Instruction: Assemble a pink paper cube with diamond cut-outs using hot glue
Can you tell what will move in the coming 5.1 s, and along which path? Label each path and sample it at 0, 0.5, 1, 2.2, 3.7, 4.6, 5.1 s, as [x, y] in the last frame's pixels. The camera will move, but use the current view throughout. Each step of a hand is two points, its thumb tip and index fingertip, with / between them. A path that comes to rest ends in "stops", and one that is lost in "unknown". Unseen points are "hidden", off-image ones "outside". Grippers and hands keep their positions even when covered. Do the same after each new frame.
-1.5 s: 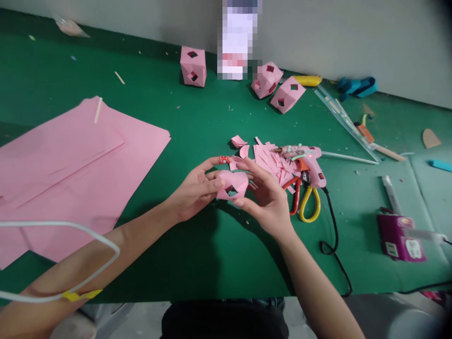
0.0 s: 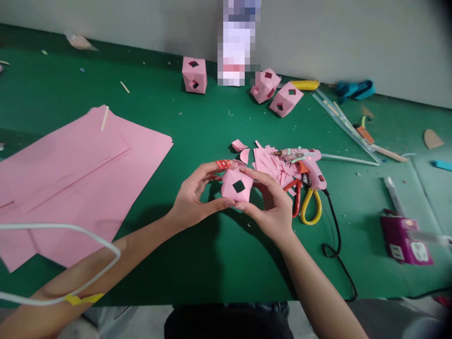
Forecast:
left hand: [234, 202]/[229, 166] [223, 178]/[223, 163] [225, 185]/[228, 170] [228, 191]/[227, 174] [236, 200]/[226, 179] [235, 189]/[230, 171] [223, 173]/[220, 157]
right hand: [232, 207]/[244, 172] [223, 213]/[242, 166] [224, 217]/[236, 171] [228, 206]/[240, 170] [245, 192]/[245, 177] [260, 178]/[262, 168] [253, 192]/[252, 180]

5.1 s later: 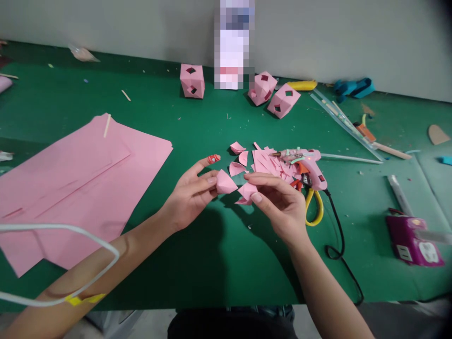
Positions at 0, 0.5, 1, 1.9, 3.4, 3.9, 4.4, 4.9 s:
pink paper cube section with diamond cut-out: [235, 187] [237, 187] [219, 189] [236, 195] [232, 197] [227, 197] [237, 192] [232, 189]
left hand: [220, 176]/[219, 160] [226, 182]/[222, 163] [221, 178]/[222, 164] [229, 201]/[226, 174] [225, 194]/[225, 172] [229, 197]/[226, 175] [235, 206]/[229, 176] [227, 203]/[220, 176]
right hand: [251, 194]/[250, 182] [251, 195]/[252, 179] [254, 193]/[258, 178] [258, 193]/[259, 179] [244, 205]/[244, 187] [235, 208]/[236, 183] [240, 206]/[248, 191] [240, 203]/[239, 184]

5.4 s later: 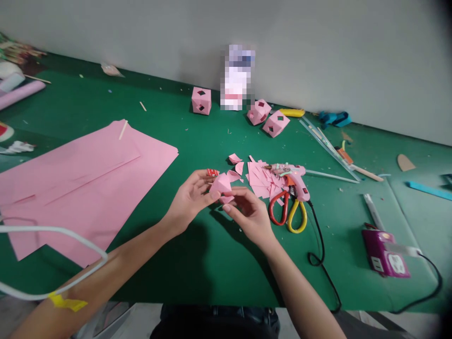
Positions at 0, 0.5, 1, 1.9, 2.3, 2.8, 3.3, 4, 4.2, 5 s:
pink paper cube section with diamond cut-out: [222, 188] [212, 181] [215, 188] [202, 181] [202, 190] [211, 195] [215, 201] [217, 206] [217, 208] [213, 207]
small pink paper cone: [233, 175] [233, 175] [243, 193] [221, 195] [236, 194] [234, 200] [232, 203] [232, 206] [231, 207] [235, 211]
left hand: [220, 192]/[214, 175] [211, 180]/[204, 170] [214, 190]/[208, 173] [205, 187]/[199, 167] [206, 178]/[206, 173] [214, 194]/[210, 183] [211, 191]/[210, 192] [218, 204]/[215, 196] [218, 204]/[217, 196] [209, 197]/[211, 194]
right hand: [224, 207]/[227, 194] [242, 180]/[240, 174] [244, 191]/[251, 192] [230, 204]/[226, 192] [238, 194]/[234, 197] [243, 194]/[240, 188] [239, 203]/[238, 196] [236, 207]/[236, 198] [234, 208]/[234, 198] [241, 208]/[238, 202]

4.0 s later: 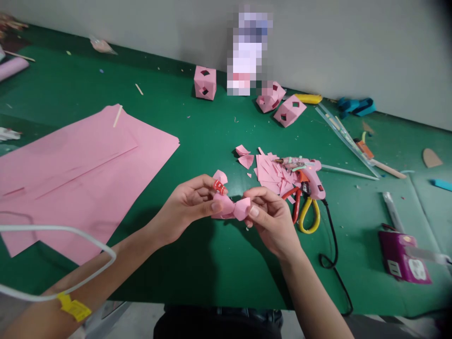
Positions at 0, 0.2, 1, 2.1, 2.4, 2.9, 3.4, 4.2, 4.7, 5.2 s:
pink paper cube section with diamond cut-out: [223, 206] [223, 208] [219, 208] [225, 204] [225, 205] [226, 209] [228, 209] [232, 206] [231, 216] [231, 212]
left hand: [225, 203]/[221, 194] [225, 204]/[224, 194] [215, 197]/[216, 192] [225, 204]/[221, 192] [225, 203]/[222, 192] [227, 212]/[223, 194] [227, 214]/[225, 195] [230, 222]/[233, 181] [235, 238]/[242, 188] [231, 232]/[239, 189]
right hand: [246, 208]/[246, 196] [243, 208]/[243, 197] [252, 209]/[247, 201] [250, 200]/[245, 191] [253, 200]/[247, 192] [249, 206]/[246, 193] [245, 211]/[245, 198] [246, 210]/[248, 201] [249, 208]/[248, 197] [245, 212]/[246, 202]

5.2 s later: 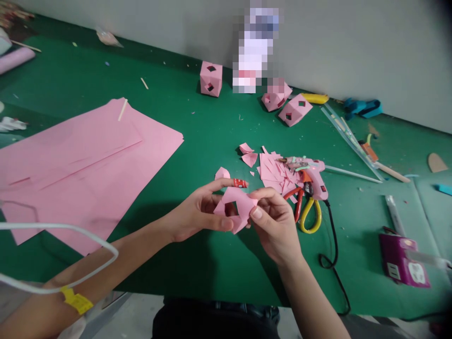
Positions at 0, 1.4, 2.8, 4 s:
pink paper cube section with diamond cut-out: [234, 209] [235, 194] [237, 196] [234, 198]
left hand: [233, 228]/[242, 186] [229, 201]/[223, 167] [233, 208]/[230, 183] [231, 204]/[232, 189]
right hand: [249, 209]/[249, 199] [245, 209]/[253, 191] [243, 205]/[244, 191] [241, 205]/[242, 190]

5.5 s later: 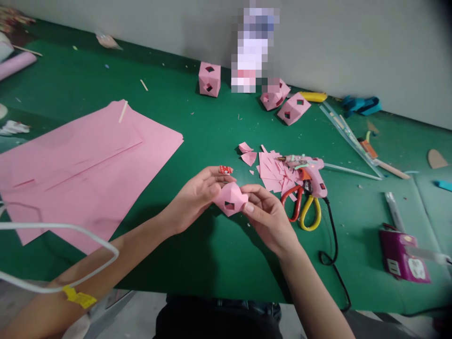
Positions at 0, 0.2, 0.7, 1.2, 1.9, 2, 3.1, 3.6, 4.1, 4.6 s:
pink paper cube section with diamond cut-out: [231, 199] [236, 192] [238, 203] [242, 207] stops
small pink paper cone: [222, 173] [222, 173] [222, 173] [219, 177] [240, 191] [250, 197] [255, 189] [255, 200] [250, 192] [251, 198]
small pink paper cone: [249, 158] [249, 158] [249, 158] [249, 158] [273, 188] [278, 192] [265, 201] [265, 199] [260, 199] [270, 196]
left hand: [224, 186]/[230, 173] [218, 174]/[225, 171] [224, 186]/[222, 165] [224, 182]/[226, 164] [241, 202]/[240, 170] [248, 206]/[250, 178] [249, 202]/[243, 179] [252, 208]/[247, 177] [248, 199]/[238, 170] [246, 204]/[246, 180]
right hand: [242, 205]/[240, 192] [249, 199]/[246, 186] [246, 218]/[235, 213] [258, 167]/[258, 160] [266, 187]/[275, 185] [272, 191]/[277, 183] [265, 206]/[269, 192] [268, 202]/[267, 191] [262, 205]/[263, 187] [270, 201]/[274, 188]

